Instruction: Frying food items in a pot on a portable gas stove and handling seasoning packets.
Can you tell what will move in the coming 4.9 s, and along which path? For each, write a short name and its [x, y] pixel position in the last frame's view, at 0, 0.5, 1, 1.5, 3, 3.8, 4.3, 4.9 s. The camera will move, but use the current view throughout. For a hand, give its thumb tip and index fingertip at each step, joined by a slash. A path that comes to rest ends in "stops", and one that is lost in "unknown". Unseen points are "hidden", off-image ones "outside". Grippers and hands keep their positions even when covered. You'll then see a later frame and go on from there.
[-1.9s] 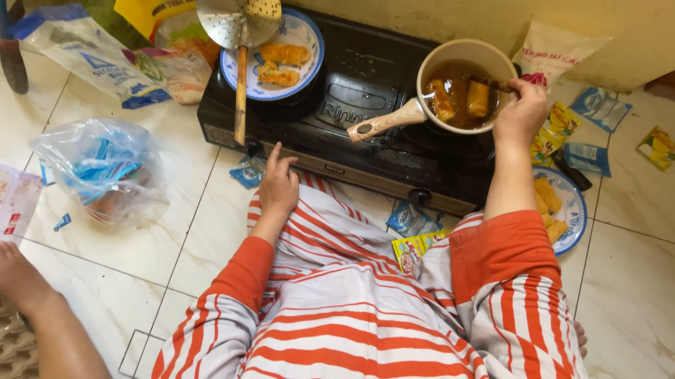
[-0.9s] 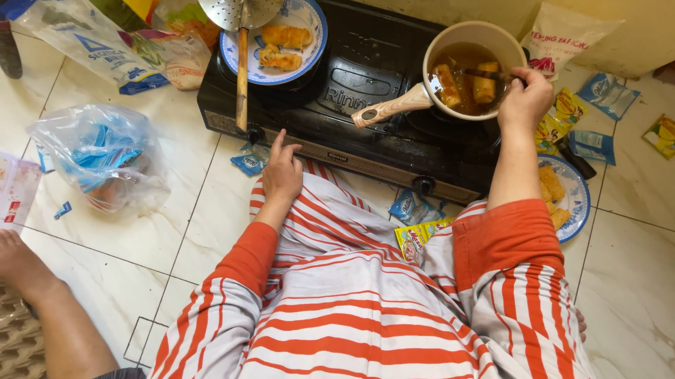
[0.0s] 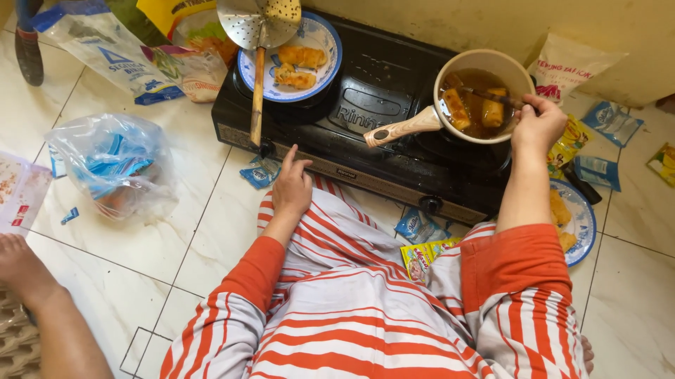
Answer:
metal utensil with dark handle: [494, 98] [502, 100] [496, 106] [497, 109] [521, 99] [519, 103] [510, 109] [506, 99]
right hand: [527, 109]/[523, 99] [544, 116]/[540, 105] [528, 127]/[526, 110] [518, 125]/[517, 113] [535, 133]/[545, 115] [535, 135]/[546, 117] [535, 134]/[546, 119] [531, 118]/[531, 103]

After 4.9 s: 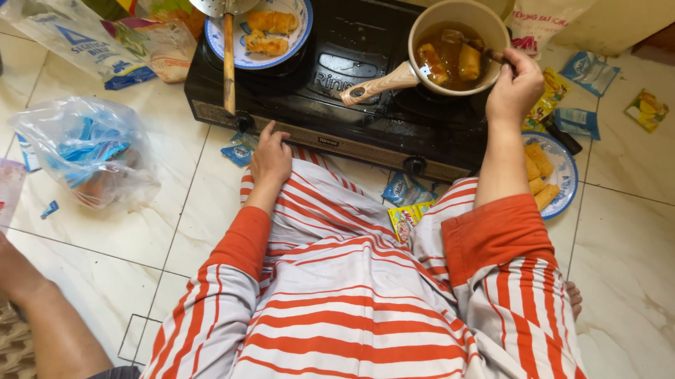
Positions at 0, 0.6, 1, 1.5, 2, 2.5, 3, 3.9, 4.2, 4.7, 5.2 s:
metal utensil with dark handle: [482, 48] [492, 21] [485, 28] [489, 34] [483, 42] [489, 37] [523, 55] [490, 58] [491, 55] [523, 72] [494, 80]
left hand: [282, 145]/[287, 139] [283, 143]/[287, 136] [284, 145]/[287, 139] [285, 145]/[288, 140] [285, 146]/[288, 140] [285, 146]/[288, 139] [286, 144]/[289, 138] [290, 145]/[293, 140] [300, 149]/[304, 143] [315, 149]/[321, 144] [312, 148]/[318, 141]
right hand: [508, 66]/[507, 49] [527, 19]/[517, 11] [526, 21]/[513, 12] [519, 29]/[508, 20] [523, 32]/[512, 27] [547, 27]/[535, 21] [576, 61]/[568, 48] [524, 75]/[522, 57] [521, 84]/[528, 63] [526, 102]/[535, 80] [495, 102]/[503, 84]

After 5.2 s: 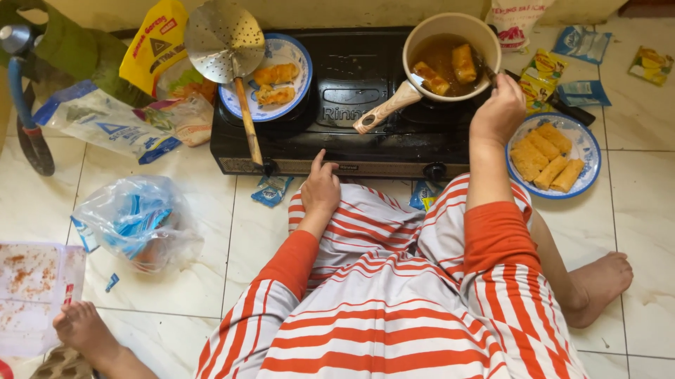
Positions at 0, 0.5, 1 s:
metal utensil with dark handle: [489, 74] [476, 75] [512, 68]
golden fried roll: [464, 63] [452, 67] [447, 71]
right hand: [497, 93]/[500, 75] [481, 94]/[483, 76] [535, 96]/[537, 75]

